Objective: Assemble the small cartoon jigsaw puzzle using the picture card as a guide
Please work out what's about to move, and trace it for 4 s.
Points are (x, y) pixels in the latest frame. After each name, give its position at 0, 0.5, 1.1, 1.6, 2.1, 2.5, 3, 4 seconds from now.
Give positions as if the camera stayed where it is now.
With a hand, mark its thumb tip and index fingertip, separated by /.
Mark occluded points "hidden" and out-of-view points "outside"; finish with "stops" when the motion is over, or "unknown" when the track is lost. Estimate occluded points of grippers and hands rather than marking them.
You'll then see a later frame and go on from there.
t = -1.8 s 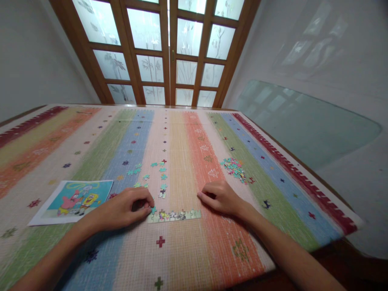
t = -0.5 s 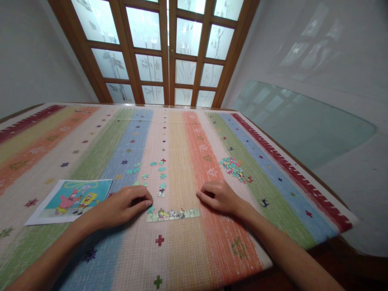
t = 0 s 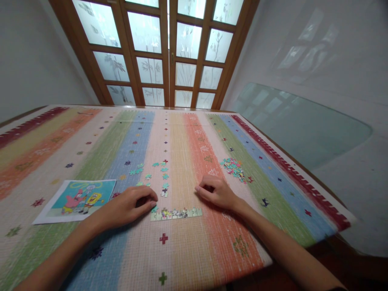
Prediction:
teal jigsaw edge piece: (156, 165) (156, 165) (156, 170) (188, 184) (199, 203) (199, 206) (199, 205) (199, 203)
left hand: (155, 203)/(155, 206) (155, 201)/(153, 202) (152, 198)/(155, 198) (154, 198)/(156, 201) (158, 206)/(158, 209) (160, 213)/(159, 209) (159, 217)/(158, 208) (157, 218)/(161, 209)
right hand: (197, 189)/(203, 196) (162, 171)/(161, 168) (158, 169)/(157, 169) (189, 186)/(190, 185) (199, 203)/(200, 201) (198, 205)/(198, 205) stops

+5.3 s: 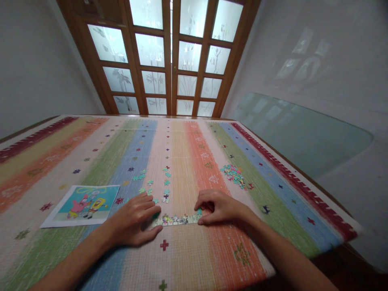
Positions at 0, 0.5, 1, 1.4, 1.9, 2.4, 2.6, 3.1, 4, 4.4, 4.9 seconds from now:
turquoise jigsaw piece: (141, 177) (141, 177) (141, 177) (141, 177) (141, 177) (141, 177) (143, 179) (144, 182) (143, 184) (147, 189) (155, 207)
left hand: (160, 224)/(159, 221) (160, 224)/(157, 223) (160, 223)/(159, 217) (142, 188)/(143, 189) (127, 185)/(134, 180) (134, 184)/(138, 175) (138, 186)/(144, 179) (140, 187)/(146, 184) (142, 185)/(140, 186) (143, 188)/(151, 187) (155, 203)/(153, 207)
right hand: (199, 225)/(197, 214) (200, 232)/(199, 210) (200, 226)/(201, 210) (199, 226)/(201, 210) (200, 222)/(201, 211) (200, 220)/(202, 211) (200, 219)/(202, 211) (201, 218)/(204, 211) (206, 203)/(208, 205) stops

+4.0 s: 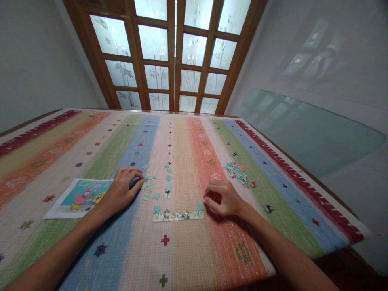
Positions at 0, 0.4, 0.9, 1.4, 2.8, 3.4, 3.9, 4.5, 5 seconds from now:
turquoise jigsaw piece: (145, 179) (149, 185) (156, 203) (155, 193) (158, 203) stops
left hand: (143, 181)/(142, 181) (145, 184)/(153, 183) (157, 198)/(155, 202) (153, 190)/(154, 194) (157, 201)/(159, 202) (158, 203)/(157, 201) (157, 203)/(158, 202) (158, 203)/(158, 203) (156, 200)/(158, 202)
right hand: (208, 200)/(210, 202) (208, 200)/(210, 203) (207, 199)/(210, 203) (207, 200)/(210, 203) (206, 199)/(211, 205) (206, 199)/(211, 205) (205, 199)/(211, 205) (205, 198)/(210, 204) (198, 192)/(202, 198)

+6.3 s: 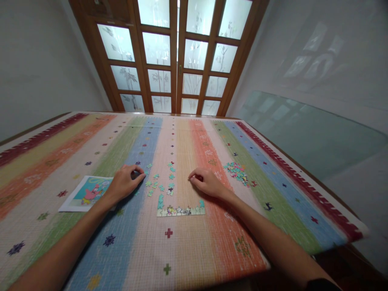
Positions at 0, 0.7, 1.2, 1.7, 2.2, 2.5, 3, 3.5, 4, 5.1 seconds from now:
small teal jigsaw piece: (145, 174) (146, 174) (177, 192) (187, 192) (200, 196) stops
left hand: (144, 174)/(142, 175) (145, 175)/(142, 176) (174, 194)/(174, 194) (168, 194)/(170, 196) (161, 197)/(159, 203) (159, 197)/(158, 202) (154, 194)/(158, 199) stops
right hand: (193, 179)/(189, 181) (192, 181)/(189, 183) (178, 193)/(178, 191) (186, 192)/(185, 191) (200, 195)/(203, 196) (200, 197)/(202, 197) (201, 197)/(201, 197) (202, 195)/(201, 198) (202, 197)/(201, 197) (205, 201)/(203, 197)

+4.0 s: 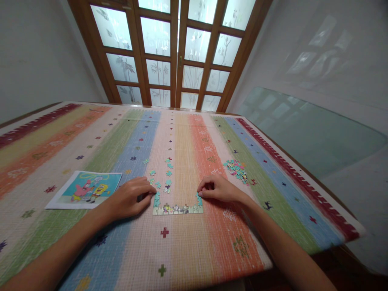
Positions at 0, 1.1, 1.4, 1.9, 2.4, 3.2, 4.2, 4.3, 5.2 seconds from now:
small teal jigsaw piece: (198, 196) (199, 196) (199, 196) (195, 183) (181, 171) stops
teal jigsaw piece: (169, 173) (169, 173) (169, 173) (169, 173) (169, 173) (188, 183) (198, 194) stops
left hand: (150, 193)/(155, 198) (150, 193)/(156, 196) (146, 186)/(149, 188) (131, 172)/(134, 172) (137, 175)/(139, 176) (152, 187)/(156, 187) (161, 207)/(161, 197) stops
right hand: (200, 195)/(199, 196) (203, 200)/(202, 195) (204, 199)/(201, 196) (196, 188)/(194, 184) (182, 173)/(178, 172) (190, 184)/(190, 182) (200, 194)/(198, 194) (199, 194)/(198, 194) (170, 169)/(168, 166)

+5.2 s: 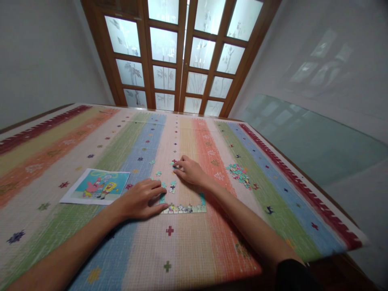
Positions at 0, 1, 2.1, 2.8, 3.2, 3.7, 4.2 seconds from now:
small teal jigsaw piece: (186, 172) (186, 172) (186, 172) (186, 172) (186, 172) (184, 177) (165, 189)
teal jigsaw piece: (175, 167) (190, 186) (202, 191) (201, 191) (201, 191) (201, 191) hidden
left hand: (167, 204)/(167, 197) (167, 203)/(167, 196) (166, 202)/(167, 196) (166, 204)/(168, 194) (159, 190)/(161, 193) (157, 190)/(163, 190) (156, 188)/(162, 188)
right hand: (175, 171)/(173, 168) (190, 190)/(190, 186) (202, 188)/(201, 189) (200, 190)/(202, 188) (190, 178)/(185, 174) (184, 177)/(184, 176) (167, 190)/(165, 190)

